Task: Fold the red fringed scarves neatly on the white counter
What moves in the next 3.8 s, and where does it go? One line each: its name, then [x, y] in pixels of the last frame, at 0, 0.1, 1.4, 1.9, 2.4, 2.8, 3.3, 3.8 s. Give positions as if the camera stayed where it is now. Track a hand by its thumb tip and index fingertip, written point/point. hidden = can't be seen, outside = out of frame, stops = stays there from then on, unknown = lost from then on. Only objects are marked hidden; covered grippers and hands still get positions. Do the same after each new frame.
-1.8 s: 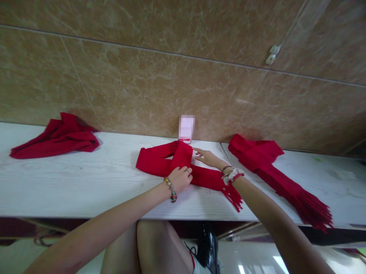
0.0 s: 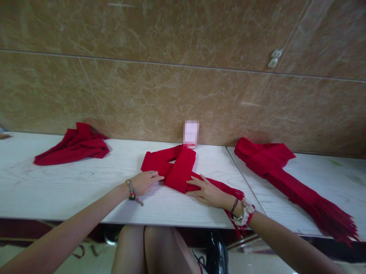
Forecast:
red fringed scarf: [181, 170] [181, 170] [281, 159] [276, 160] [270, 161] [267, 160] [276, 160] [274, 158]
left hand: [152, 183]/[163, 179] [151, 179]/[162, 176] [229, 135]/[221, 126] [250, 133]/[248, 131] [242, 138]/[240, 135] [240, 139]/[236, 134] [264, 159]/[263, 149] [254, 158]/[259, 153]
right hand: [195, 197]/[185, 196] [196, 196]/[186, 196] [320, 137]/[325, 132] [299, 146]/[302, 144] unknown

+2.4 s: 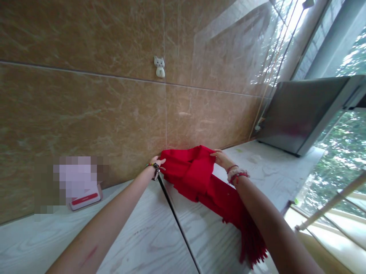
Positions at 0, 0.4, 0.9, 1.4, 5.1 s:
left hand: [167, 158]/[165, 155] [164, 160]/[161, 155] [190, 180]/[187, 167] [180, 184]/[185, 174] [190, 192]/[187, 176]

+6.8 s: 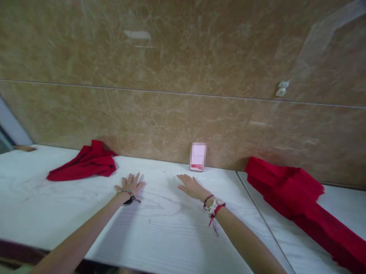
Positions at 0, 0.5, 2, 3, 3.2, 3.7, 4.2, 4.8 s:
red fringed scarf: [89, 164] [89, 164] [107, 164] [174, 197] [178, 199] [175, 197] [175, 205] [181, 205]
left hand: [144, 181]/[139, 173] [110, 174]/[109, 166] [89, 169]/[78, 162] [122, 178]/[120, 168] [143, 176]/[143, 166] [142, 175]/[143, 168] [144, 176]/[143, 166] [168, 180]/[173, 167]
right hand: [178, 187]/[176, 177] [145, 178]/[147, 172] [128, 161]/[126, 160] [217, 180]/[217, 176] [193, 190]/[192, 182] [197, 190]/[193, 188] [233, 177]/[229, 174] [207, 187]/[204, 184]

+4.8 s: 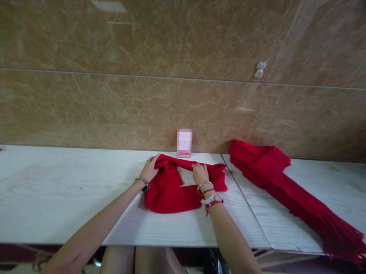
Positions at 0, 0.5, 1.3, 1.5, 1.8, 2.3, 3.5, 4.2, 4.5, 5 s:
red fringed scarf: [173, 190] [168, 190] [164, 187] [163, 187] [162, 180] [172, 180] [171, 192] [174, 181] [174, 181] [176, 168]
left hand: [156, 168]/[160, 155] [100, 166]/[110, 149] [135, 175]/[136, 167] [134, 175]/[136, 167] [116, 171]/[117, 165] [170, 166]/[171, 164] [170, 183]/[170, 181] [172, 168]/[173, 171] [171, 166]/[172, 169] [160, 158]/[162, 160]
right hand: [194, 170]/[191, 167] [229, 161]/[226, 156] [174, 179]/[175, 174] [179, 173]/[178, 174] [222, 158]/[220, 156] [201, 164]/[198, 161] [183, 184]/[188, 187] [184, 175]/[183, 177] [184, 174]/[185, 176] [202, 156]/[203, 161]

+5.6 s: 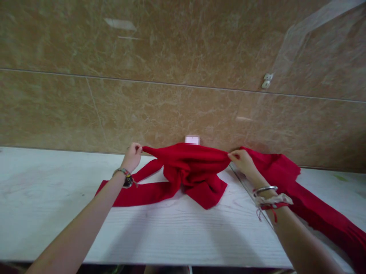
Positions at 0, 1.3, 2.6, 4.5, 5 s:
red fringed scarf: [184, 167] [179, 185] [180, 169] [179, 159] [178, 185]
left hand: [140, 149]/[141, 150] [173, 166]/[175, 164] [139, 138]/[145, 139] [127, 125]/[132, 123] [172, 177]/[175, 171]
right hand: [230, 153]/[229, 157] [207, 164]/[202, 160] [238, 154]/[235, 152] [244, 128]/[239, 126] [201, 175]/[196, 172]

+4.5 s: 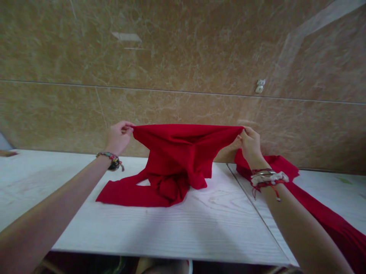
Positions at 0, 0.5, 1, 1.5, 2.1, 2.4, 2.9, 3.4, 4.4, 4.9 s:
red fringed scarf: [177, 160] [177, 185] [180, 184] [182, 178] [185, 180] [181, 181] [182, 181] [183, 186] [181, 181] [187, 181]
left hand: [131, 129]/[135, 127] [172, 177]/[174, 172] [172, 177]/[176, 178] [160, 163]/[164, 160] [182, 174]/[186, 172] [173, 168]/[177, 168] [149, 164]/[153, 160] [180, 175]/[183, 172] [152, 161]/[156, 161] [183, 181]/[188, 179]
right hand: [238, 131]/[234, 129] [199, 175]/[194, 173] [201, 180]/[196, 182] [227, 168]/[227, 169] [209, 174]/[203, 173] [212, 172]/[207, 173] [226, 167]/[225, 166] [205, 179]/[200, 178] [233, 168]/[228, 166] [204, 180]/[202, 179]

